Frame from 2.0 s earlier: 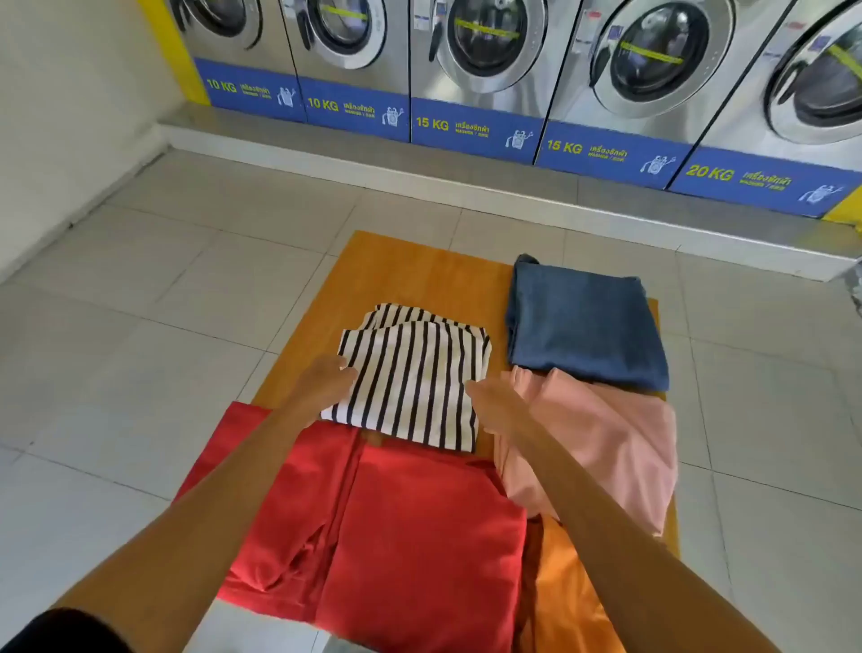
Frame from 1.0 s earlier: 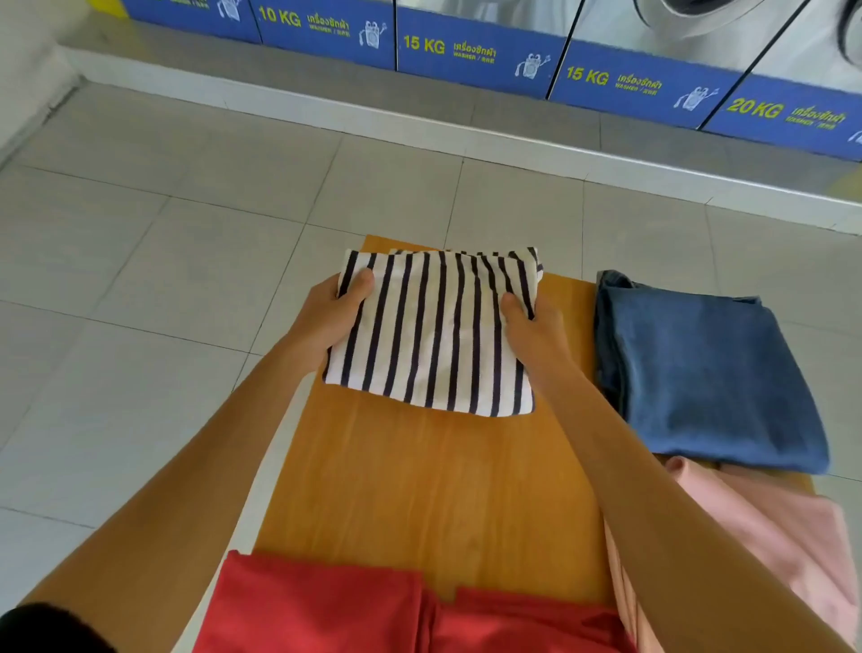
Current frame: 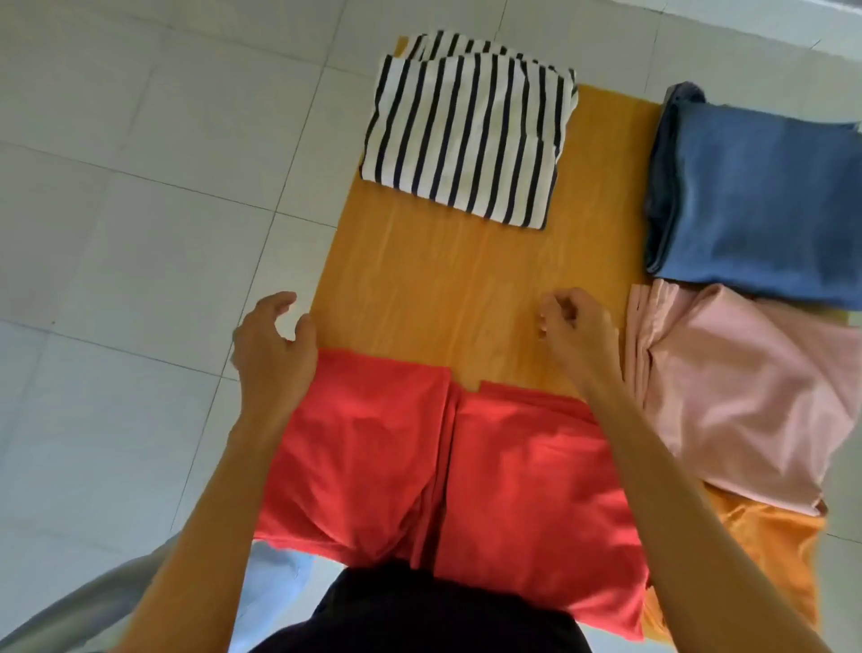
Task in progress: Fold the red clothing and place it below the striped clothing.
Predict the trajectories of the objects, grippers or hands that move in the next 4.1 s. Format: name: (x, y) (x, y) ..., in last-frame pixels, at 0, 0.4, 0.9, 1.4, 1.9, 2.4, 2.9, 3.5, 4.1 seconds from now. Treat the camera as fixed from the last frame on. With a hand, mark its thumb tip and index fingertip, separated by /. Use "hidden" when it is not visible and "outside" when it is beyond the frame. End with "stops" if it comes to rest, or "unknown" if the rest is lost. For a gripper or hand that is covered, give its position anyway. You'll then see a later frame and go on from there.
folded red garment: (361, 455) (357, 444) (369, 375) (436, 296) (432, 290) stops
folded red garment: (539, 501) (539, 501) (539, 501) (539, 501) (539, 501) (521, 490) (450, 481) (390, 442) (382, 443)
left hand: (307, 317)/(295, 295) (311, 398)/(275, 393) (294, 316)/(265, 307) (381, 234)/(362, 218) (376, 337)/(370, 320) (517, 473)/(495, 454) (431, 492)/(417, 466) (324, 427)/(314, 416) (310, 433)/(298, 412)
right hand: (546, 297)/(540, 306) (419, 418)/(445, 397) (473, 322)/(476, 334) (514, 261)/(535, 258) (617, 364)/(621, 350) (592, 480)/(627, 462) (536, 495)/(549, 488) (451, 464)/(477, 431) (455, 464)/(469, 443)

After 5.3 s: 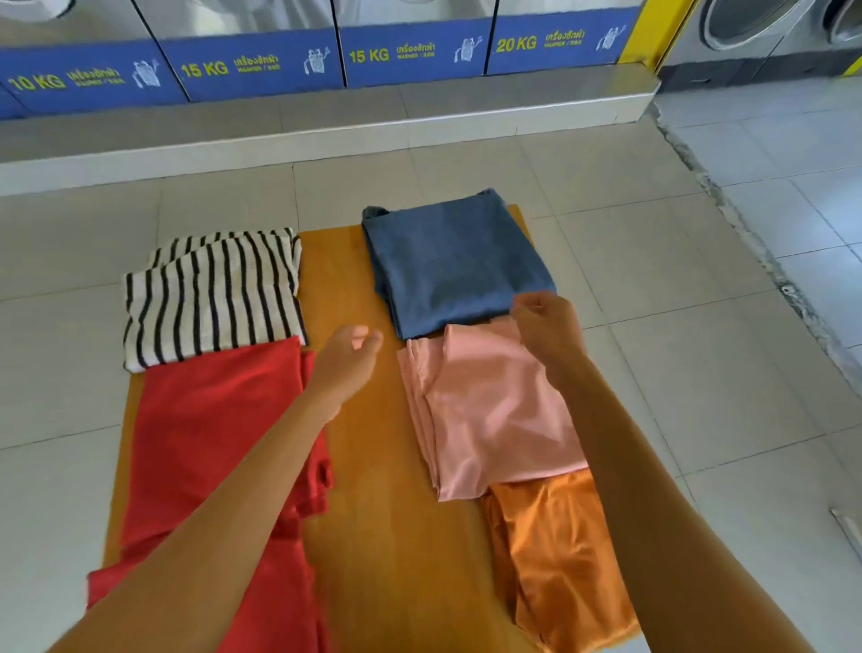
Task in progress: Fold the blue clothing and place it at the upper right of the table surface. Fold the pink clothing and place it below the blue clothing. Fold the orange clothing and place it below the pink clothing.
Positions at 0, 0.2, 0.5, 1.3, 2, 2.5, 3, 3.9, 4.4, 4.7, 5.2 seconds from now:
folded blue jeans: (455, 261) (455, 261) (456, 259) (364, 264) stops
folded pink garment: (496, 407) (496, 407) (496, 407) (496, 407) (507, 399) (403, 379) (401, 400) stops
folded orange garment: (559, 559) (559, 559) (559, 559) (559, 559) (559, 559) (559, 559) (559, 559) (442, 565) (434, 560) (440, 561) (447, 554)
left hand: (378, 330)/(367, 329) (390, 284)/(390, 311) (413, 260)/(403, 292) (328, 282)/(285, 294) (474, 382)/(460, 401) (349, 380)/(351, 379) (343, 437)/(333, 440) (382, 568)/(385, 572) (351, 581)/(351, 592) (367, 572)/(362, 573) (369, 579)/(355, 548)
right hand: (521, 313)/(520, 325) (534, 267)/(534, 263) (503, 247)/(522, 261) (406, 247)/(424, 248) (539, 357)/(574, 362) (436, 336)/(440, 333) (482, 387)/(499, 371) (481, 529)/(486, 516) (466, 536)/(478, 544) (472, 537)/(477, 536) (507, 501)/(507, 487)

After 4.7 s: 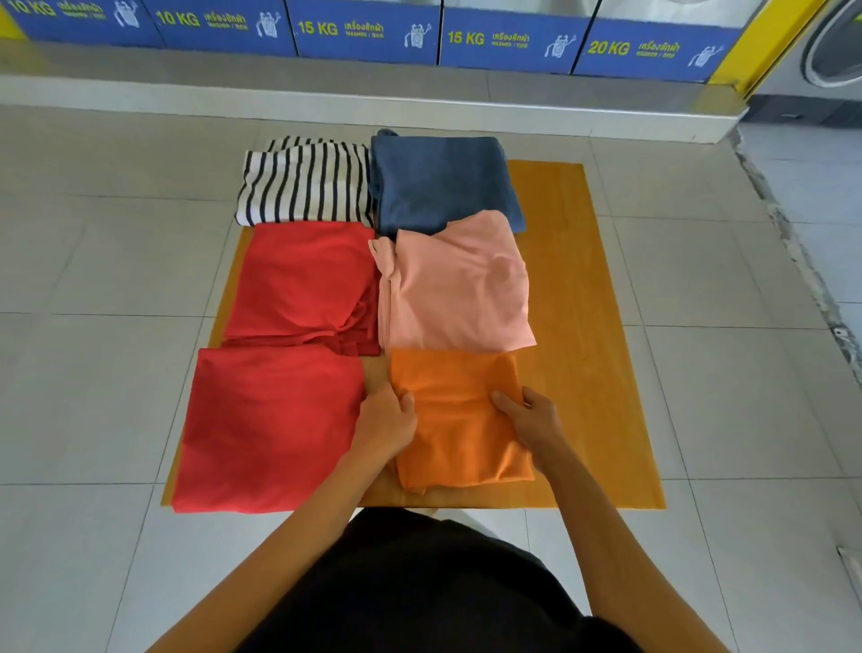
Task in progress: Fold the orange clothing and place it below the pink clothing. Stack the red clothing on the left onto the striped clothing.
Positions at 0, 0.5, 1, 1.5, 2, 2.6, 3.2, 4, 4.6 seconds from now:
folded red garment: (304, 285) (304, 285) (304, 285) (304, 285) (303, 284) (297, 285) (291, 136) (307, 222) (307, 222)
folded red garment: (272, 427) (272, 427) (272, 427) (272, 427) (272, 427) (272, 427) (272, 427) (272, 427) (271, 406)
left hand: (405, 392)/(398, 399) (407, 395)/(398, 377) (347, 342)/(355, 332) (220, 323)/(235, 316) (230, 297)/(223, 309) (247, 261)/(249, 273) (239, 139)/(226, 119) (224, 289)/(225, 296) (233, 364)/(211, 374)
right hand: (492, 391)/(496, 396) (528, 370)/(529, 364) (419, 313)/(413, 311) (334, 272)/(331, 276) (355, 279)/(356, 298) (318, 249)/(332, 264) (328, 121)/(337, 113) (352, 260)/(360, 259) (291, 357)/(321, 375)

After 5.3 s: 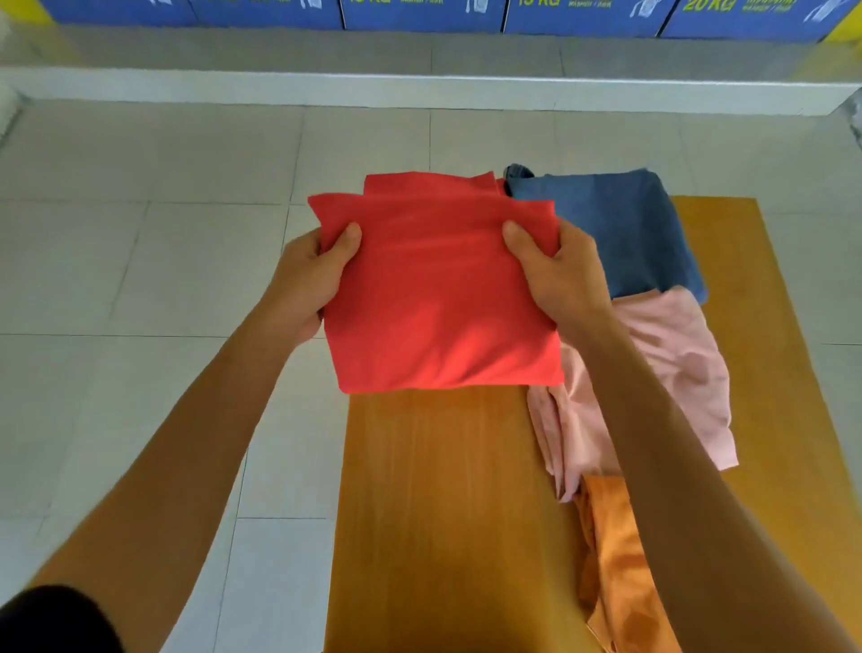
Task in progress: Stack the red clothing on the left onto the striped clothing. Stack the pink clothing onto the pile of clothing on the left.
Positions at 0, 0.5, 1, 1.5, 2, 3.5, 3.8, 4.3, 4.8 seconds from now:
folded red garment: (442, 292) (440, 233) (439, 239) (450, 301) stops
folded pink garment: (646, 384) (646, 384) (646, 384) (646, 384) (619, 387) (441, 243) (446, 237) (443, 239) (445, 228)
left hand: (362, 226)/(367, 229) (396, 214)/(383, 229) (392, 229)/(365, 236) (434, 310)/(423, 287) (608, 389)/(566, 387) (362, 215)/(363, 245) (373, 243)/(353, 224) (387, 282)/(349, 279) (357, 220)/(367, 241)
right hand: (506, 223)/(514, 245) (481, 192)/(509, 204) (481, 203)/(511, 209) (571, 289)/(589, 289) (652, 366)/(689, 384) (509, 201)/(519, 215) (525, 221)/(539, 218) (516, 234)/(539, 249) (500, 202)/(497, 216)

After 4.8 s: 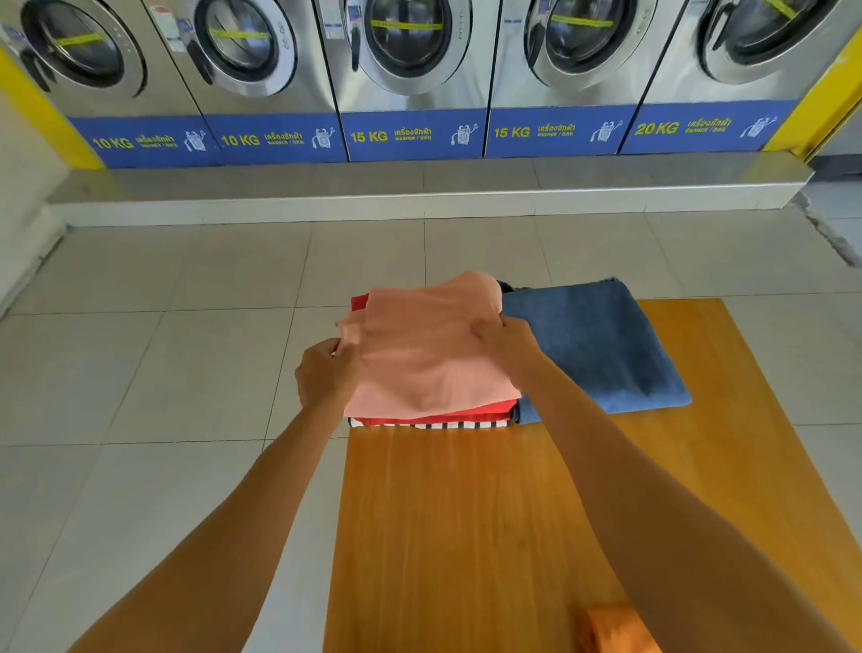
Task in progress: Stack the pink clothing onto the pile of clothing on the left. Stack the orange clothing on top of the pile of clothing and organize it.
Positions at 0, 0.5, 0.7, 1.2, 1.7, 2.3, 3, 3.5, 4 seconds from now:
folded orange garment: (617, 631) (617, 631) (617, 631) (617, 631) (617, 631) outside (432, 351) (432, 324) (426, 340)
left hand: (346, 346)/(355, 364) (352, 344)/(346, 350) (345, 347)/(343, 346) (378, 382)/(369, 361) outside/(554, 610) outside (373, 306)/(374, 317) (367, 297)/(362, 304) (422, 314)/(414, 289)
right hand: (477, 323)/(477, 333) (481, 326)/(484, 341) (484, 324)/(515, 315) (499, 378)/(498, 345) (707, 629)/(755, 599) outside/(623, 652) (485, 322)/(500, 307) (478, 299)/(494, 285) (424, 320)/(424, 287)

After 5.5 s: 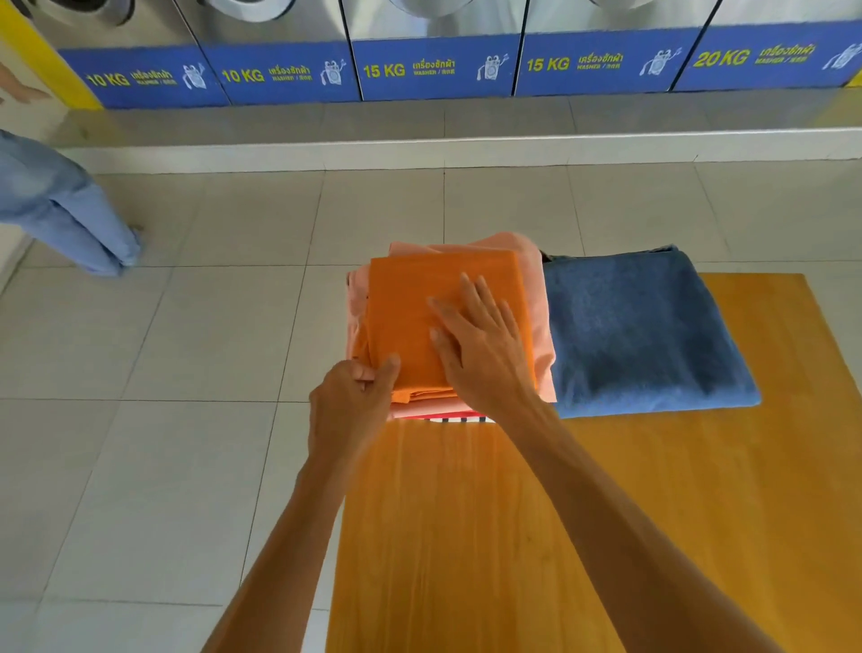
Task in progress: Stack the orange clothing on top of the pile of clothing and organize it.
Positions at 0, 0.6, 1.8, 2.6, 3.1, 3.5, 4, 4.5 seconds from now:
left hand: (395, 353)/(382, 375) (372, 375)/(368, 369) (407, 285)/(386, 261) (443, 289)/(425, 256) (443, 308)/(419, 267) (418, 309)/(396, 273) (419, 313)/(399, 281) (409, 411)/(369, 371)
right hand: (436, 327)/(435, 299) (416, 340)/(419, 302) (495, 284)/(509, 254) (437, 319)/(447, 275) (459, 294)/(475, 258) (469, 296)/(499, 262) (470, 301)/(500, 266) (496, 381)/(525, 340)

